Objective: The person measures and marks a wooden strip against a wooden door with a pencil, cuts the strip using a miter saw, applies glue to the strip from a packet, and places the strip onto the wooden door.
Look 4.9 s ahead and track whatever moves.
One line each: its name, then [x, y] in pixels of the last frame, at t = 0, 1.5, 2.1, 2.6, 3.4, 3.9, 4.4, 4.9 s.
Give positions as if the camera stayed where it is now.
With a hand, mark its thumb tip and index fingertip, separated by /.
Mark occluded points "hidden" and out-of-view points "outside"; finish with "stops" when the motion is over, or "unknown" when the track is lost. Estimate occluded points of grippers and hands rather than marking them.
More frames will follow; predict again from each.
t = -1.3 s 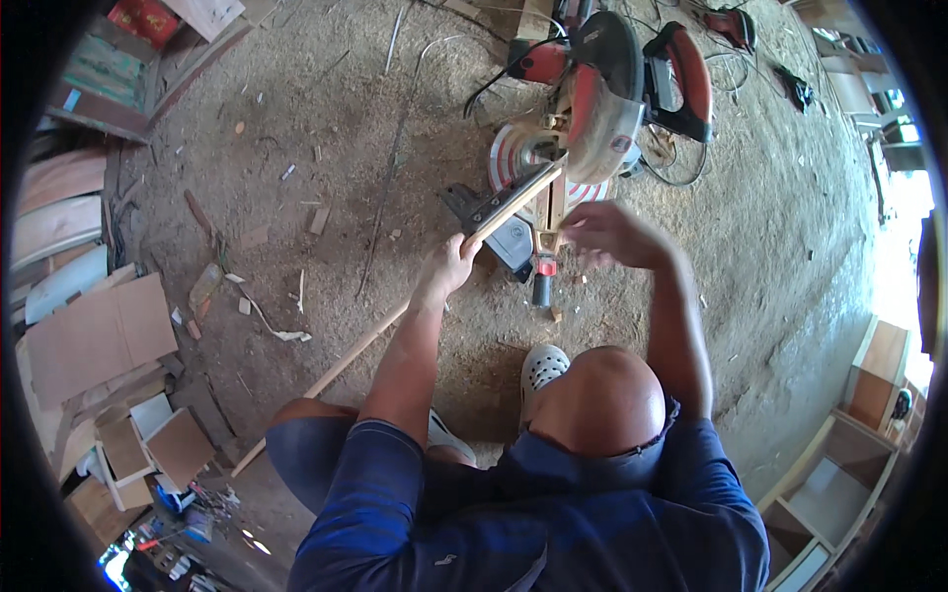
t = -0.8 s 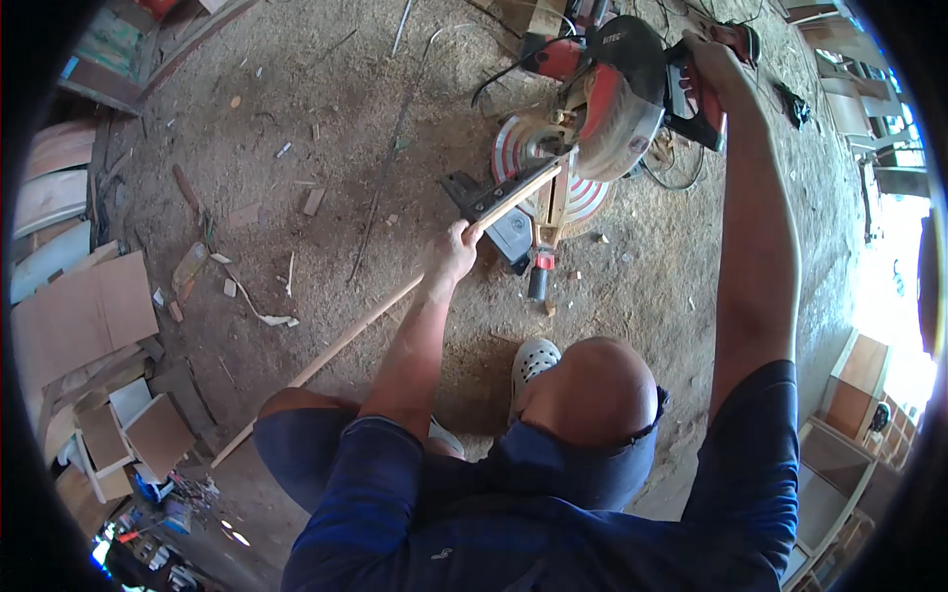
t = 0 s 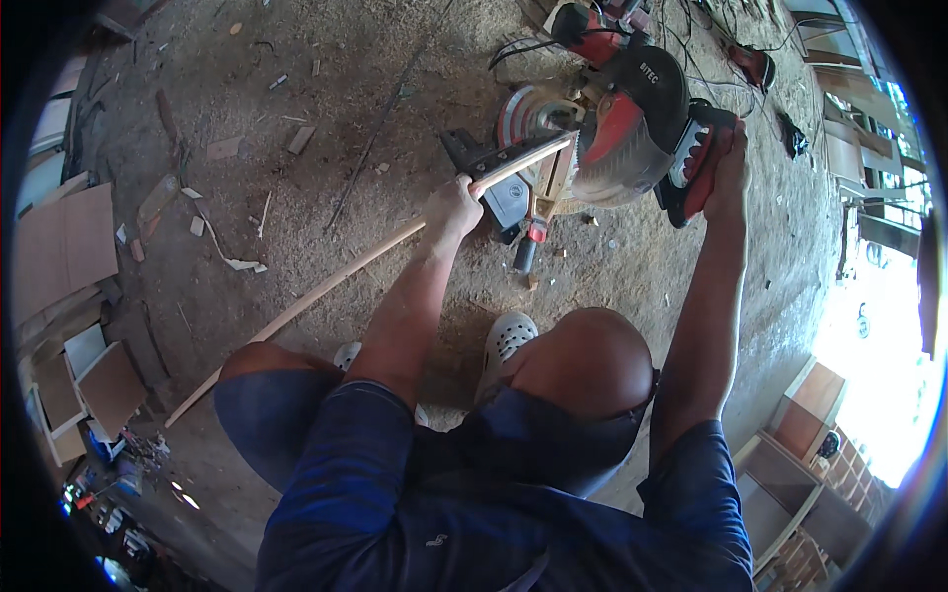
wooden molding strip: [379, 249] [375, 252] [374, 253] [374, 253] [390, 250] [306, 300] [160, 583] hidden
red and black miter saw: [622, 130] [600, 151] [597, 154] [599, 151] [637, 121] [610, 93] [624, 87] [624, 87]
left hand: [476, 185]/[467, 186] [481, 187]/[469, 187] [481, 185]/[470, 186] [484, 183]/[469, 183] [495, 187]/[484, 190] [413, 225]/[406, 234] outside/[222, 555] unknown
right hand: [743, 121]/[704, 130] [706, 198]/[674, 187] [692, 212]/[655, 205] [699, 209]/[666, 200] [735, 91]/[725, 106] [723, 48]/[722, 65] unknown

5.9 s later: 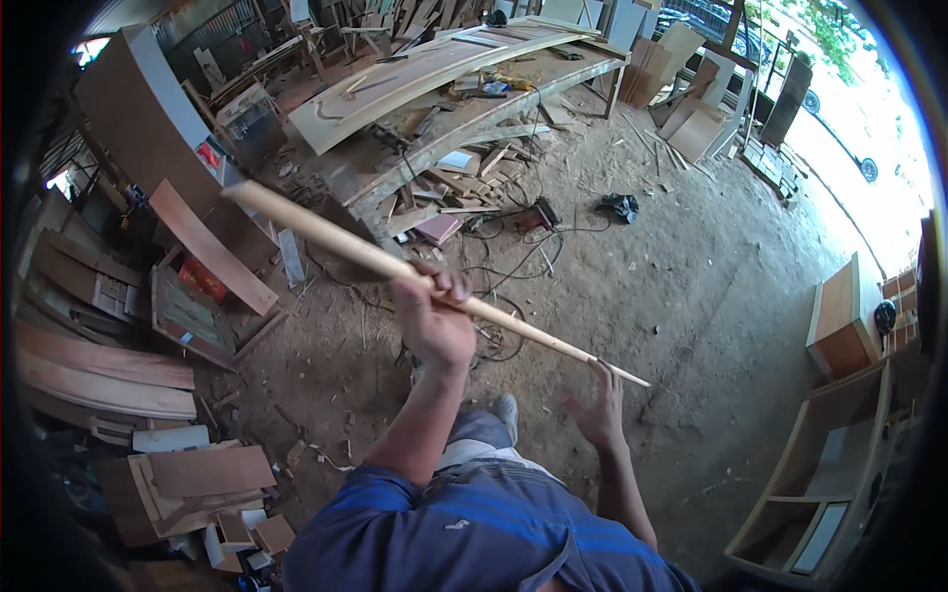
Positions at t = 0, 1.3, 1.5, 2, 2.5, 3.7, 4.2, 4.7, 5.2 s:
wooden molding strip: [481, 309] [589, 121] [607, 113] [562, 76] [513, 38] [476, 35] [477, 43] stops
left hand: [392, 288]/[430, 273] [557, 103]/[544, 87] [578, 114]/[561, 116] [527, 91]/[515, 98] [532, 80]/[530, 88] [496, 50]/[490, 52] [481, 53]/[473, 56] [532, 38]/[526, 39] [571, 53]/[561, 49]
right hand: [571, 396]/[595, 366] [654, 140]/[658, 134] [648, 116]/[650, 110] [629, 99]/[630, 96] [600, 96]/[599, 98] [617, 88]/[618, 90] [613, 84]/[616, 87] [596, 69]/[597, 73] [646, 30]/[642, 26]

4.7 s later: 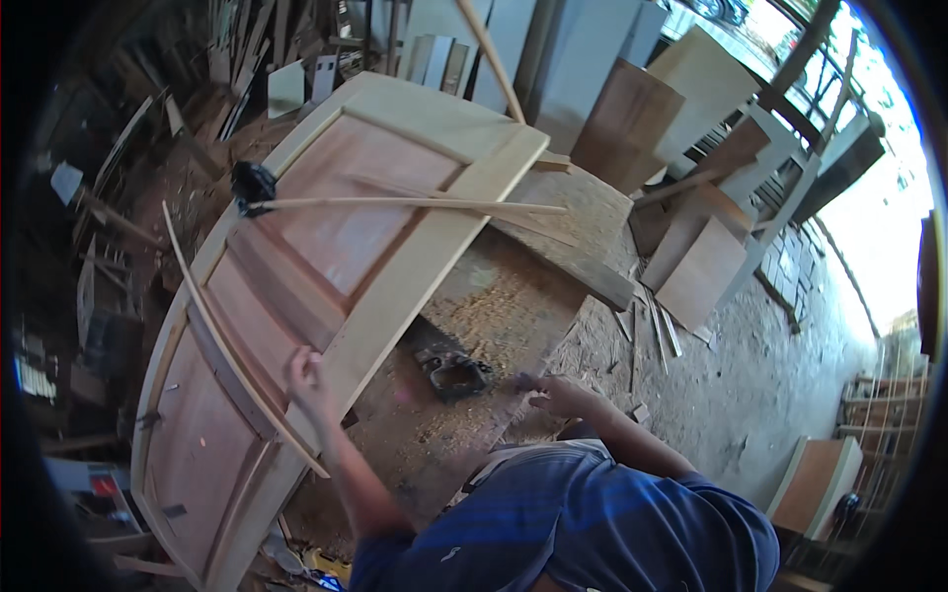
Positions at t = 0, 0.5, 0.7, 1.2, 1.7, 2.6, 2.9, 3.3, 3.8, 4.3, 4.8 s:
long thin wooden strip: [490, 53] [490, 53] [490, 53] [490, 53] [508, 66] [579, 9] [601, 29] [623, 28] stops
left hand: [316, 356]/[305, 349] [456, 300]/[423, 294] [514, 268]/[486, 265] [567, 159]/[548, 161] [498, 76]/[480, 85] [477, 89]/[465, 94] [429, 81]/[420, 84] [368, 88]/[359, 91] [358, 93]/[356, 95] [346, 93]/[344, 96] [270, 123]/[269, 127]
right hand: [531, 403]/[533, 390] [750, 314]/[745, 288] [860, 291]/[874, 260] [815, 137]/[815, 130] [660, 79]/[649, 73] outside outside outside [337, 47]/[332, 52] [280, 75]/[279, 80] [229, 132]/[229, 137]

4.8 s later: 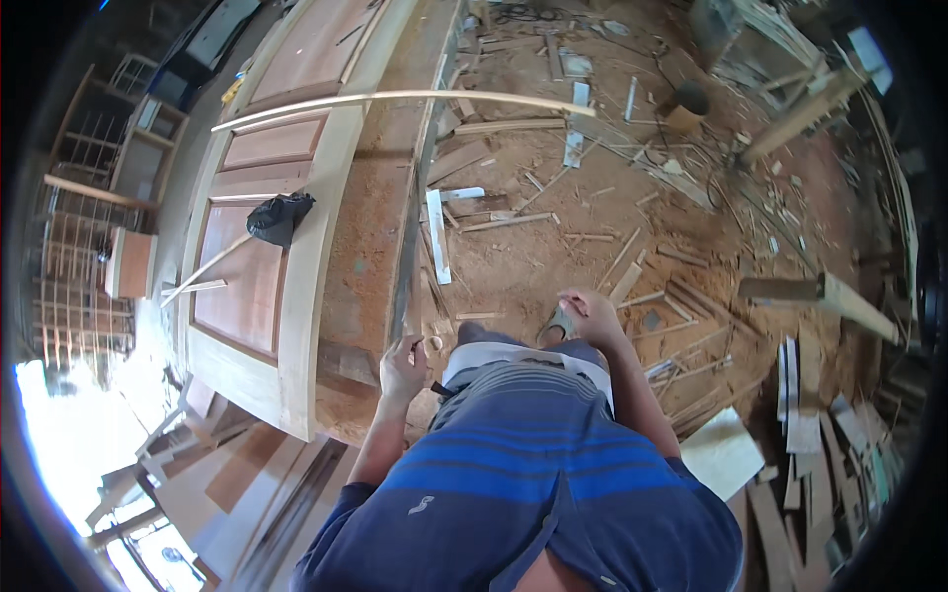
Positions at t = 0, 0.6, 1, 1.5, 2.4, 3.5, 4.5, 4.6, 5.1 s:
wooden molding strip: [393, 95] [393, 95] [342, 129] [382, 121] [376, 121] [375, 161] [392, 144] stops
dark green pencil: [350, 34] [350, 34] [350, 34] [350, 34] [350, 34] [360, 78] [338, 92] [337, 92] [333, 83]
left hand: [422, 342]/[421, 335] [404, 185]/[403, 182] [351, 109]/[350, 107] [290, 105]/[268, 114] [285, 101]/[264, 110] stops
right hand: [564, 302]/[564, 294] [524, 135]/[523, 130] [425, 105]/[427, 93] [503, 112]/[517, 110] [506, 109]/[522, 106] [363, 76]/[369, 71] [347, 84]/[350, 84] stops

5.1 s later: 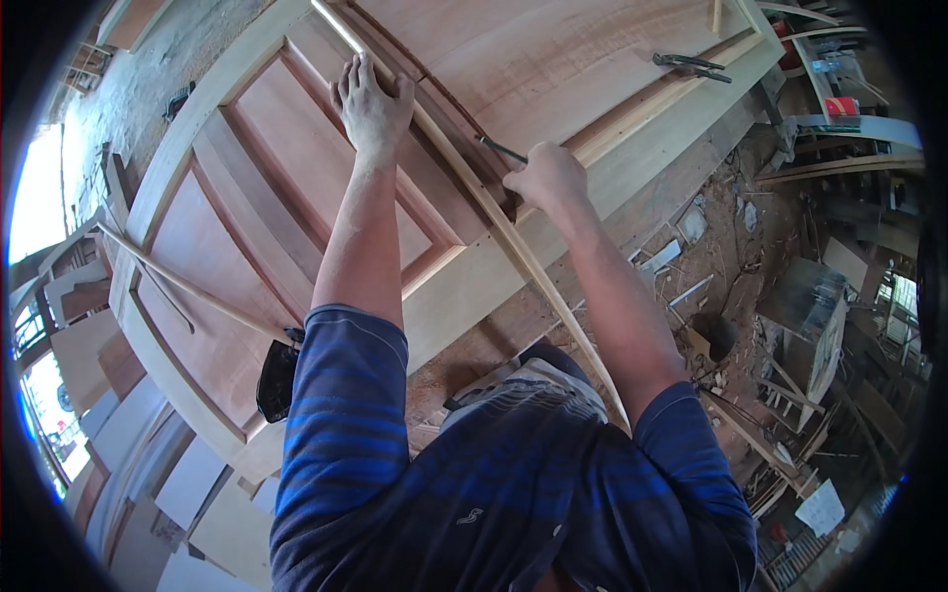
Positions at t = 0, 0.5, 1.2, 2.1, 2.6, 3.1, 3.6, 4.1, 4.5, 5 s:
wooden molding strip: [493, 210] [491, 220] [486, 218] [454, 174] [449, 154] [451, 161] [469, 223] [454, 243] [451, 248] [432, 247]
dark green pencil: [507, 151] [613, 213] [564, 265] [557, 281] [567, 278] [566, 284] [612, 212] [567, 247] [557, 243] [551, 245]
right hand: [518, 183]/[530, 177] [598, 231]/[602, 239] [551, 270]/[544, 280] [546, 288]/[550, 290] [551, 281]/[553, 285] [553, 284]/[554, 291] [604, 230]/[580, 237] [554, 239]/[536, 237] [542, 229]/[522, 239] [534, 231]/[515, 240]

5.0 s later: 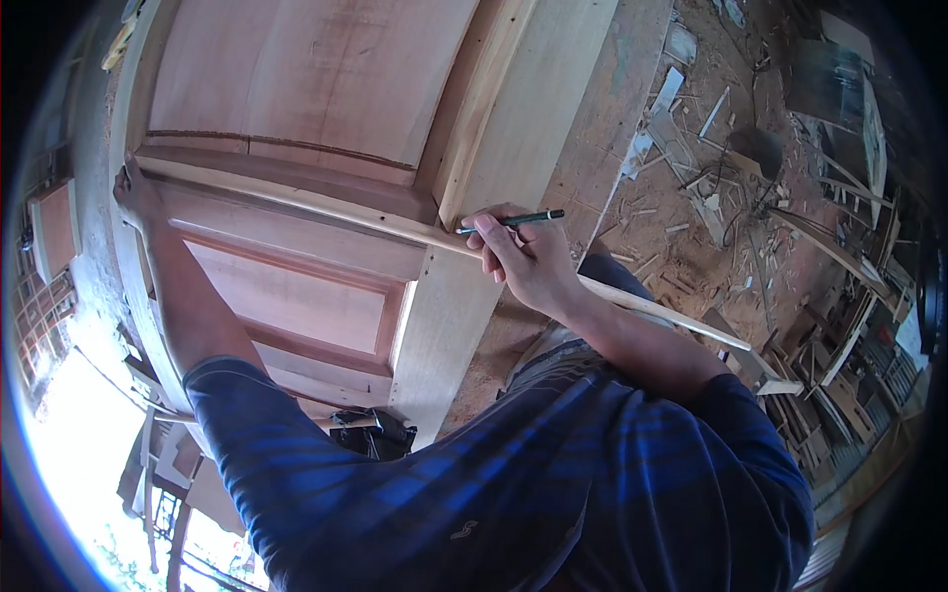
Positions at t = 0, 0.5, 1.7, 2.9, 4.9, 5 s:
wooden molding strip: [422, 232] [424, 235] [449, 227] [662, 505] [518, 568] [511, 568]
dark green pencil: [512, 222] [514, 219] [588, 294] [758, 468] [514, 581] [504, 581]
left hand: [133, 150]/[127, 167] [134, 145]/[134, 159] [134, 148]/[124, 173] [647, 502]/[609, 511] [523, 566]/[519, 568] [517, 566]/[514, 568]
right hand: [482, 218]/[471, 230] [482, 215]/[472, 228] [555, 289]/[573, 275] [729, 487]/[713, 483] [514, 580]/[514, 574] [506, 579]/[507, 574]

